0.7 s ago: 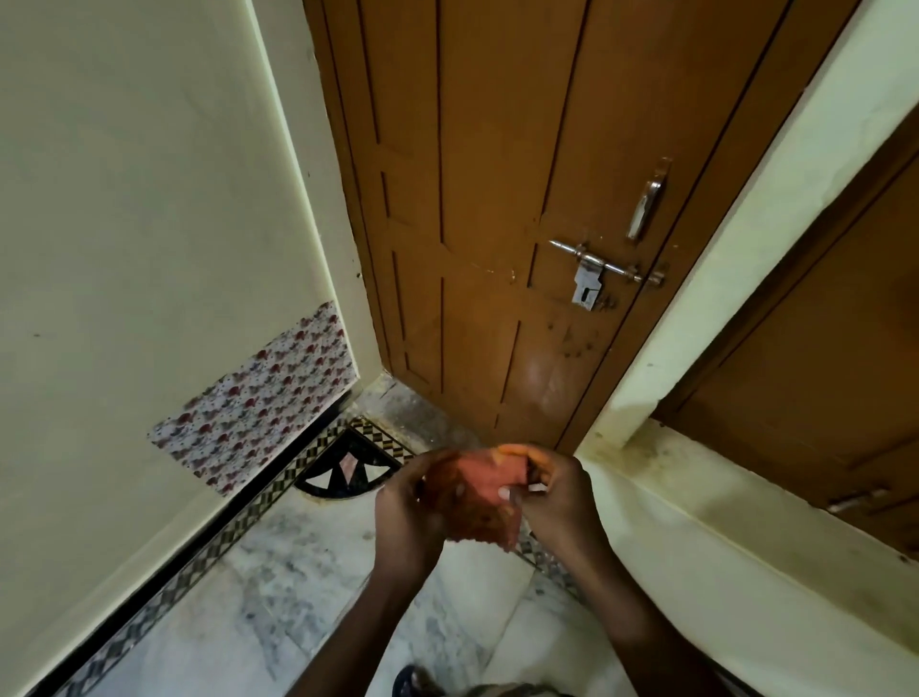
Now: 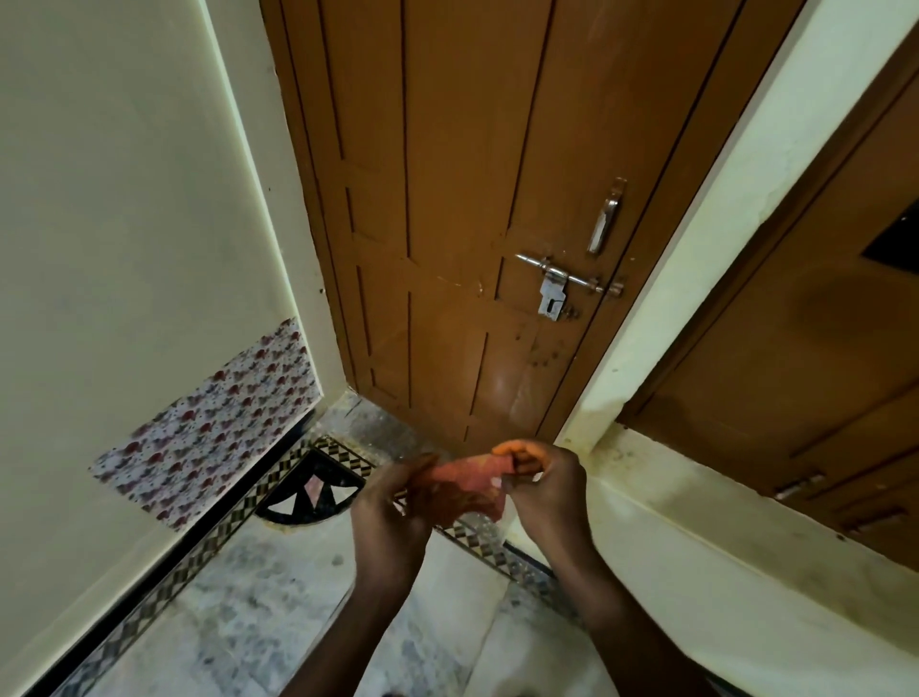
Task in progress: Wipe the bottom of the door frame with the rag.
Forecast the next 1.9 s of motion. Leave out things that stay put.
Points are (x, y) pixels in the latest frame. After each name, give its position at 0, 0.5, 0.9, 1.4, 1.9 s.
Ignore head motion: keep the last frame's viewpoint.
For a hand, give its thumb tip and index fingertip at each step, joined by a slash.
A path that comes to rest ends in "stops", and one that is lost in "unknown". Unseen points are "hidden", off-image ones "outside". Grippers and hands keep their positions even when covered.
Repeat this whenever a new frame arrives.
orange-red printed rag: (462, 487) (473, 476) (579, 475) (677, 459) (638, 446)
left hand: (435, 493)/(440, 458) (445, 466)/(431, 464) (551, 470)/(547, 446) (676, 442)/(654, 438) (618, 464)/(624, 434)
right hand: (488, 481)/(490, 458) (499, 457)/(500, 451) (600, 443)/(605, 442) (689, 463)/(697, 440) (647, 453)/(651, 449)

